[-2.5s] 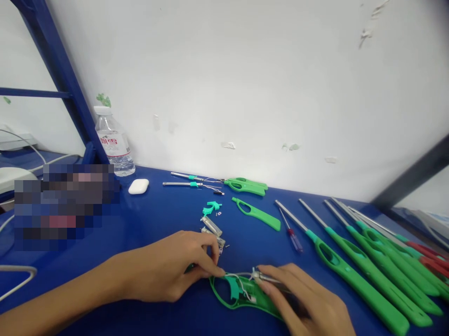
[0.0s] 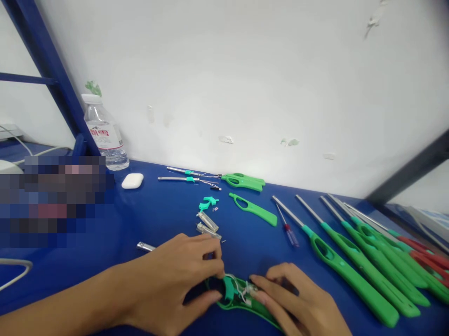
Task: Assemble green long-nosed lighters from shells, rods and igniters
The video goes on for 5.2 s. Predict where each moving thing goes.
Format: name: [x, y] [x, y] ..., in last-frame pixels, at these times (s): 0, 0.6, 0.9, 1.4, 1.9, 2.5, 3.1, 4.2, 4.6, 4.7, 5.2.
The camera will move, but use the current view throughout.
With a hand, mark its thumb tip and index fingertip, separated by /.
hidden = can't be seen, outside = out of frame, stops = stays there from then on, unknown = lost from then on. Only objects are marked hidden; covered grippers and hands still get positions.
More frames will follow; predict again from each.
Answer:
clear lighter gas tank: [255, 291] [251, 294] [262, 299] [251, 298] [250, 299] [250, 299] [250, 299] [260, 299] [263, 299] [266, 300] [263, 296]
left hand: [213, 293]/[223, 290] [222, 298]/[234, 286] [220, 299]/[232, 291] [219, 300]/[232, 290] [218, 301]/[230, 292] [220, 296]/[229, 295] [205, 272]/[235, 289] [215, 267]/[229, 287] [212, 269]/[231, 286] [211, 272]/[232, 287] [205, 255]/[228, 264]
right hand: [261, 292]/[249, 280] [261, 291]/[248, 285] [259, 295]/[247, 281] [259, 297]/[247, 299] stops

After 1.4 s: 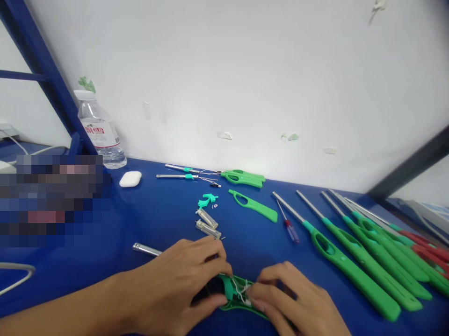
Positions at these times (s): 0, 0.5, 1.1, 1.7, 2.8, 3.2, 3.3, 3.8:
clear lighter gas tank: [250, 295] [249, 295] [249, 295] [250, 295] [259, 296] [263, 296] [266, 297] [262, 294]
left hand: [219, 297]/[231, 287] [218, 298]/[230, 289] [219, 293]/[228, 292] [204, 269]/[235, 286] [214, 265]/[228, 284] [211, 267]/[230, 283] [209, 269]/[231, 285] [203, 252]/[226, 261]

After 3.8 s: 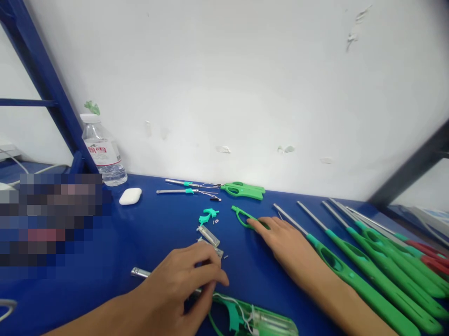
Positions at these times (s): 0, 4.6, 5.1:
green lighter shell half: [253, 222] [256, 305] [260, 310]
left hand: [207, 276]/[232, 286] [221, 287]/[226, 295] [220, 286]/[224, 293]

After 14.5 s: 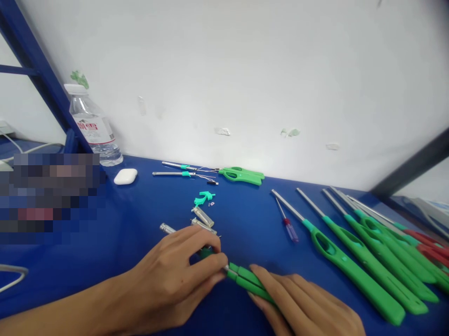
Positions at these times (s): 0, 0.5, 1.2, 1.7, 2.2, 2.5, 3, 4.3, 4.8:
green lighter body with metal rod: [242, 283] [244, 291] [249, 297] [250, 295] [250, 295] [252, 294] [252, 294] [256, 296] [255, 306]
green lighter shell half: [251, 278] [255, 289] [263, 287] [266, 289] [266, 289] [267, 288] [267, 288] [274, 289] [275, 300]
left hand: [215, 264]/[228, 266] [212, 268]/[232, 272] [214, 266]/[226, 279] [213, 266]/[226, 279] [213, 267]/[226, 278] [209, 264]/[223, 280] [206, 265]/[225, 281] [191, 277]/[245, 285] [192, 281]/[244, 292]

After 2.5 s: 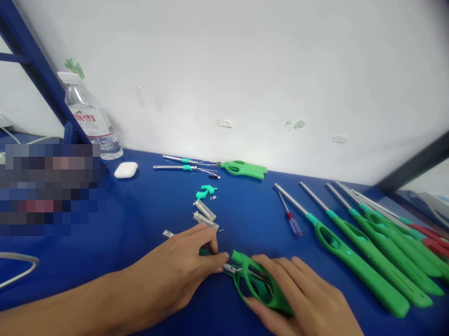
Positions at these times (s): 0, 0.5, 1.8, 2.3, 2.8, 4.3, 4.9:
green lighter body with metal rod: [255, 287] [255, 286] [259, 288] [259, 298] [259, 295] stops
green lighter shell half: [270, 280] [270, 281] [278, 282] [279, 292] stops
left hand: [212, 256]/[225, 273] [209, 258]/[228, 273] [193, 269]/[248, 277] [195, 273]/[248, 284] [191, 273]/[242, 284] [188, 283]/[243, 290] [210, 269]/[244, 291]
right hand: [254, 295]/[254, 260] [253, 293]/[254, 260] [256, 297]/[256, 261] [252, 316]/[255, 267] [253, 313]/[256, 266] [252, 311]/[256, 266] [251, 308]/[256, 264]

